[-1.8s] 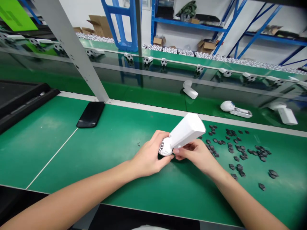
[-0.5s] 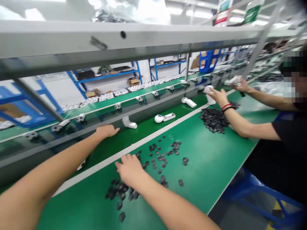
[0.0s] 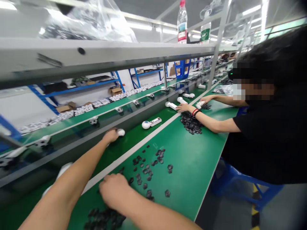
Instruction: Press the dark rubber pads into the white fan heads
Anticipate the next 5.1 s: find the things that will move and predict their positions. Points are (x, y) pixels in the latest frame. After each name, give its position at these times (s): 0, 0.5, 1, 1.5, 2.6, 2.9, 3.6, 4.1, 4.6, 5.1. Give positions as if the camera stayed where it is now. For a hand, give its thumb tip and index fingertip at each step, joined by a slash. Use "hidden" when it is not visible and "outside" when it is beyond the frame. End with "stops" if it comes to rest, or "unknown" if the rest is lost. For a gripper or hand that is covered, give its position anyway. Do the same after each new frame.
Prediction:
white handheld fan: (120, 133) outside outside outside outside outside (104, 223) (105, 226) outside (90, 222)
dark rubber pad: hidden hidden (77, 220) outside hidden hidden hidden hidden hidden hidden
dark rubber pad: hidden hidden hidden hidden (96, 195) (68, 224) outside hidden hidden hidden
left hand: (123, 129)/(121, 127) outside outside outside outside outside outside outside outside outside
right hand: (104, 193)/(104, 192) (103, 193)/(105, 193) (72, 227)/(85, 217) outside (95, 199)/(98, 194) (65, 227)/(73, 222) outside outside outside outside

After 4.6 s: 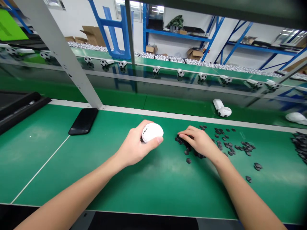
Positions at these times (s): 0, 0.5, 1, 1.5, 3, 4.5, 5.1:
white handheld fan: (152, 133) (154, 133) (160, 136) (160, 135) (155, 129) (166, 131) (168, 133)
dark rubber pad: (178, 135) (176, 137) (170, 147) (169, 147) hidden hidden hidden
left hand: (163, 139)/(157, 130) (162, 144)/(156, 121) (166, 151)/(166, 130) (175, 161)/(165, 129) (166, 148)/(162, 132) (166, 158)/(167, 128) (168, 156)/(166, 138)
right hand: (182, 135)/(178, 135) (177, 136)/(176, 140) (173, 147)/(171, 147) (167, 149)/(172, 152) (172, 141)/(173, 143) (181, 132)/(179, 133) (168, 147)/(169, 150)

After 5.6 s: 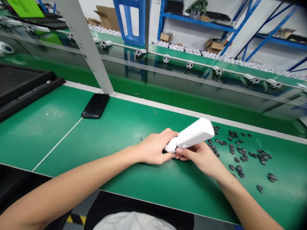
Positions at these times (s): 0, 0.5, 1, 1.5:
white handheld fan: (189, 137) (189, 135) (190, 138) (179, 129)

